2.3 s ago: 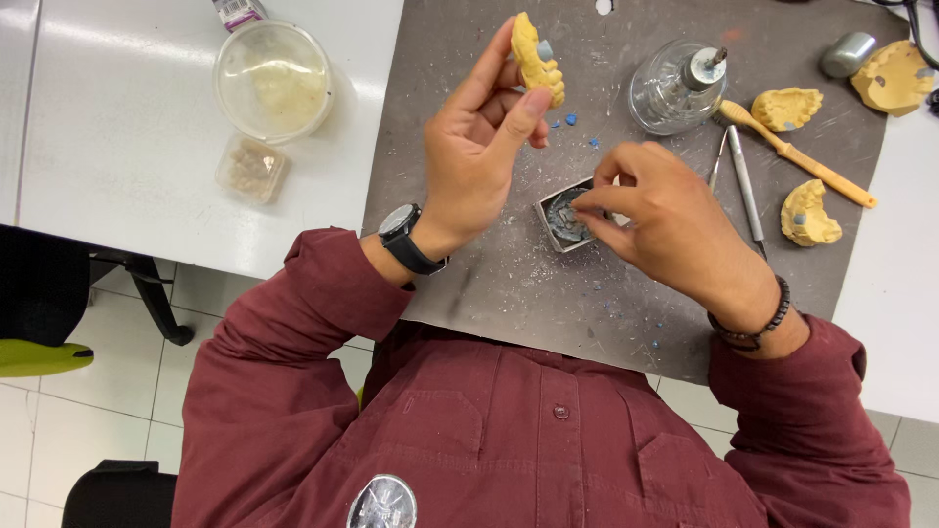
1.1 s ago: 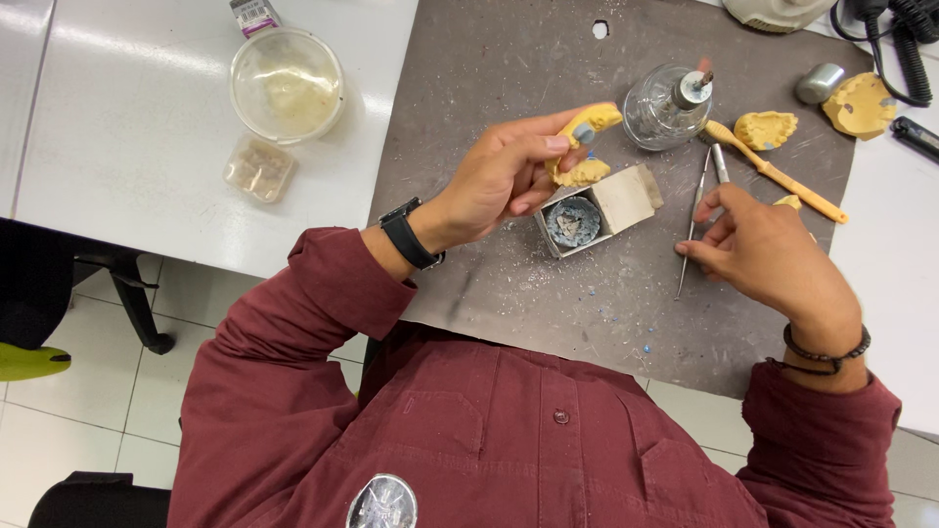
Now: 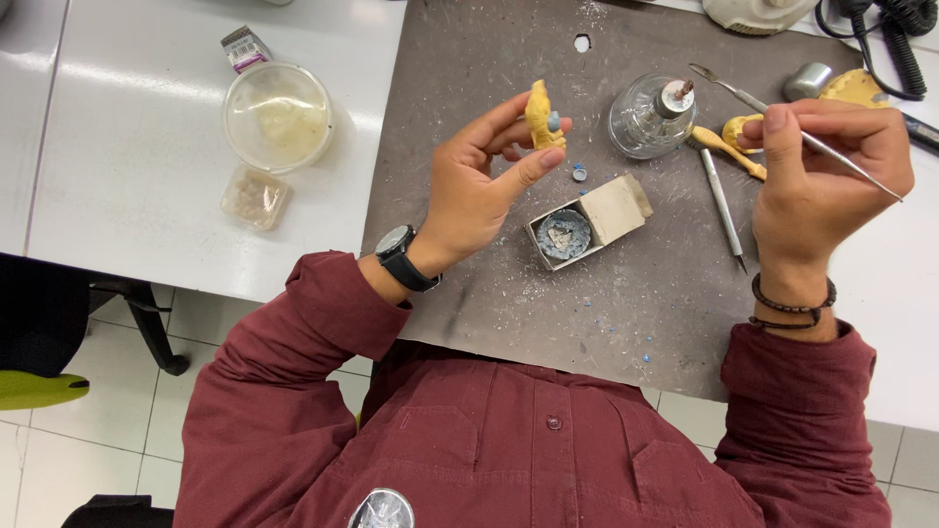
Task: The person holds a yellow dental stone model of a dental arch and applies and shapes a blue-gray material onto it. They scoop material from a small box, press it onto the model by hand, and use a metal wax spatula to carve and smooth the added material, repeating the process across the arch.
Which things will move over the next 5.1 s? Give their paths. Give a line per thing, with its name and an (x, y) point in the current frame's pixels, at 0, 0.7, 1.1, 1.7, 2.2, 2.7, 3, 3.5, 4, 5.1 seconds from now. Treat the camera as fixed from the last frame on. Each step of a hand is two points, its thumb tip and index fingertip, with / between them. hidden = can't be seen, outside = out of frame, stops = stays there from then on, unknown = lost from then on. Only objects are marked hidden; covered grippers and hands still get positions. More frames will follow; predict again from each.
yellow dental arch model: (543, 117) (550, 140) (552, 135) (552, 132) (556, 137) (553, 135) (539, 124) (552, 150) (550, 160) (560, 164)
metal wax spatula: (797, 133) (773, 148) (773, 149) (773, 150) (773, 151) (771, 151) (779, 147) (775, 172) (751, 248) (753, 233)
left hand: (554, 158)/(537, 87) (565, 180)/(548, 118) (563, 181)/(554, 105) (562, 177)/(549, 108) (563, 176)/(562, 119) (563, 181)/(557, 117) (550, 166)/(537, 104) (557, 189)/(554, 117) (564, 201)/(561, 135) (563, 200)/(571, 138)
right hand: (779, 118)/(805, 123) (752, 125)/(774, 133) (756, 126)/(774, 132) (757, 128)/(773, 133) (761, 134)/(776, 133) (757, 128)/(777, 132) (755, 122)/(773, 123) (758, 167)/(740, 156) (661, 232)/(683, 226) (677, 219)/(702, 213)

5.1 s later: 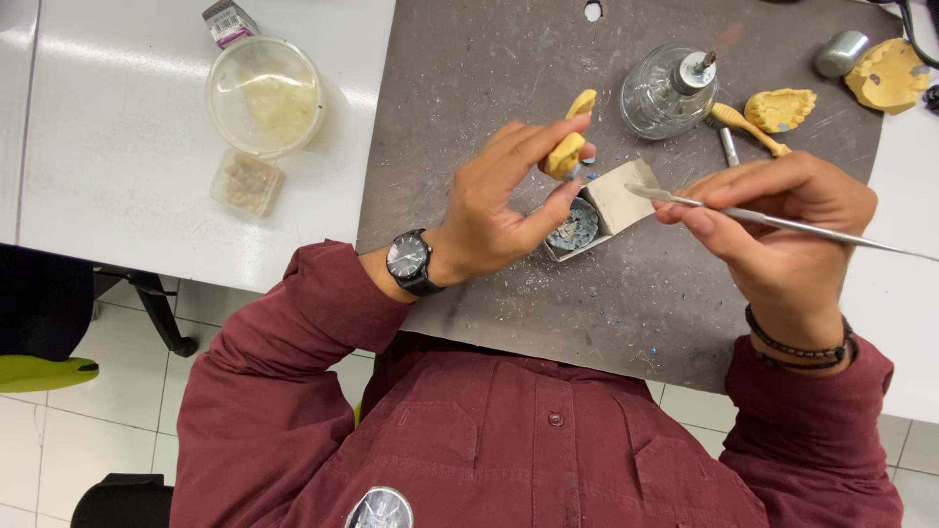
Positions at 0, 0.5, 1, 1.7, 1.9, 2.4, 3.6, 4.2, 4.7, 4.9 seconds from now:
yellow dental arch model: (568, 147) (588, 190) (589, 190) (589, 191) (589, 191) (589, 192) (587, 190) (584, 180) (571, 160) (573, 163)
metal wax spatula: (778, 223) (738, 278) (734, 281) (731, 279) (731, 279) (729, 281) (728, 288) (758, 264) (757, 158) (755, 151)
left hand: (571, 185)/(580, 118) (588, 219)/(604, 169) (586, 220)/(605, 166) (583, 219)/(604, 167) (583, 219)/(604, 167) (583, 219)/(603, 169) (583, 217)/(605, 163) (589, 217)/(599, 145) (579, 198)/(580, 121) (579, 200)/(586, 126)
right hand: (694, 206)/(722, 200) (667, 226)/(694, 246) (660, 223)/(690, 247) (657, 221)/(687, 246) (655, 222)/(685, 246) (651, 223)/(685, 238) (648, 229)/(674, 246) (696, 202)/(724, 211) (730, 118)/(747, 118) (735, 114)/(750, 113)

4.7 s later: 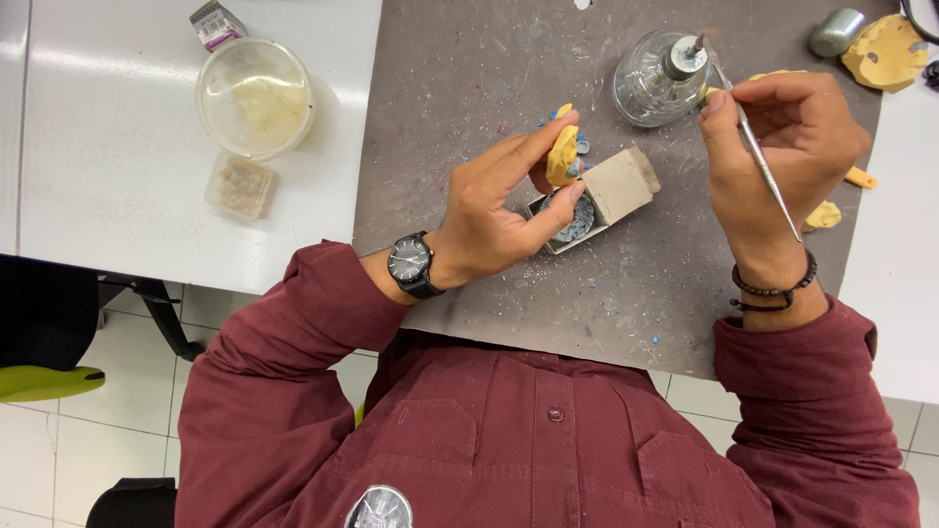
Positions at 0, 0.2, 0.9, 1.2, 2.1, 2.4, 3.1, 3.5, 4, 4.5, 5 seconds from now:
yellow dental arch model: (563, 151) (566, 154) (531, 114) (529, 113) (570, 165) stops
metal wax spatula: (753, 142) (751, 136) (724, 210) (652, 247) (733, 245) (729, 247) (725, 248) stops
left hand: (574, 189)/(572, 111) (573, 192)/(578, 116) (551, 149)/(535, 77) (548, 148)/(531, 78) (576, 198)/(582, 131) stops
right hand: (724, 103)/(741, 102) (729, 99)/(744, 97) (644, 180)/(668, 175) (599, 233)/(615, 226) (664, 208)/(696, 214) (648, 205)/(683, 223) (645, 204)/(679, 225) stops

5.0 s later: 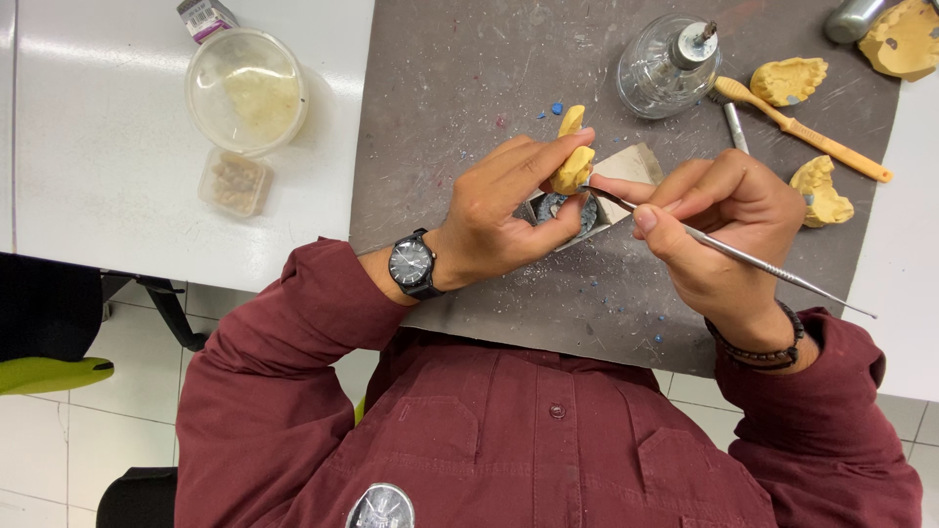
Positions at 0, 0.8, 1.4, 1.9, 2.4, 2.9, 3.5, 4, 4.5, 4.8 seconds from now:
yellow dental arch model: (574, 164) (573, 163) (573, 163) (573, 163) (571, 162) (565, 163) (560, 138) (555, 134) (527, 111) (531, 116)
metal wax spatula: (729, 251) (729, 252) (728, 250) (729, 252) (737, 249) (762, 224) (720, 228) (729, 190) (678, 251) (678, 251)
small blue-gray wax crown: (584, 139) (584, 139) (584, 139) (584, 139) (584, 139) (584, 139) (584, 139) (584, 139) (584, 139) (608, 151)
left hand: (574, 195)/(588, 130) (574, 197)/(588, 130) (574, 197)/(587, 129) (573, 197)/(586, 129) (577, 197)/(586, 128) (575, 202)/(578, 118) (576, 177)/(558, 96) (574, 172)/(553, 91) (555, 146)/(527, 67) (559, 154)/(532, 64)
right hand: (645, 205)/(679, 223) (645, 207)/(678, 225) (645, 206)/(679, 224) (646, 208)/(678, 226) (663, 205)/(696, 215) (702, 168)/(741, 177) (670, 162)/(705, 170) (703, 169)/(715, 142) (647, 156)/(660, 141) (579, 145)/(588, 123)

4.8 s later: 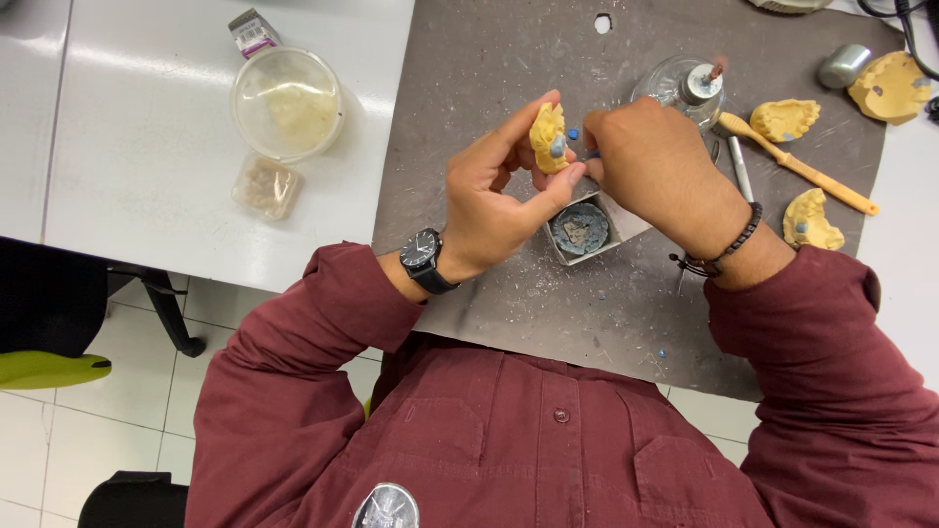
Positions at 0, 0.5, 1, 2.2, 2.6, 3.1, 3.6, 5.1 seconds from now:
yellow dental arch model: (549, 139) (560, 140) (575, 230) (571, 241) (568, 245) (569, 246) (562, 246) (569, 265)
small blue-gray wax crown: (620, 174) (667, 198) (626, 210) (643, 206) (594, 240) (589, 241) (584, 244) (583, 258)
left hand: (573, 175)/(553, 92) (549, 172)/(578, 94) (565, 218)/(629, 188) (562, 248)/(603, 151) (572, 256)/(605, 138) (573, 259)/(606, 141) (573, 255)/(603, 150) (569, 267)/(618, 209)
right hand: (589, 168)/(598, 149) (664, 209)/(677, 188) (628, 222)/(646, 193) (643, 218)/(678, 178) (602, 251)/(627, 196) (596, 251)/(607, 211) (588, 250)/(592, 231) (592, 260)/(617, 229)

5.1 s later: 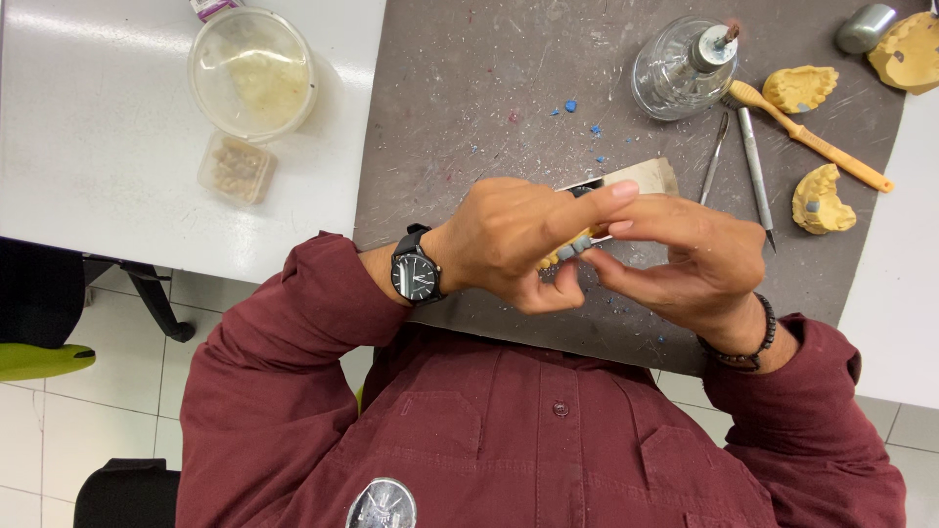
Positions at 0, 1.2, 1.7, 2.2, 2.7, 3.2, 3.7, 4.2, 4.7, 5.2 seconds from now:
yellow dental arch model: (566, 251) (623, 225) (621, 224) (623, 225) (623, 225) (630, 236) (627, 229) (615, 203) stops
small blue-gray wax crown: (581, 243) (624, 220) (621, 218) (620, 222) (620, 222) (633, 228) (634, 223) (614, 200) stops
left hand: (565, 252)/(621, 191) (598, 247)/(613, 204) (588, 234)/(608, 195) (584, 215)/(595, 196) (586, 220)/(599, 204) (592, 239)/(606, 217) (589, 240)/(608, 213) (589, 222)/(602, 188) stops
right hand: (590, 244)/(618, 211) (633, 247)/(648, 220) (625, 242)/(645, 212) (624, 246)/(643, 218) (628, 248)/(645, 219) (648, 250)/(643, 221) (645, 244)/(646, 216) (620, 221)/(634, 192) stops

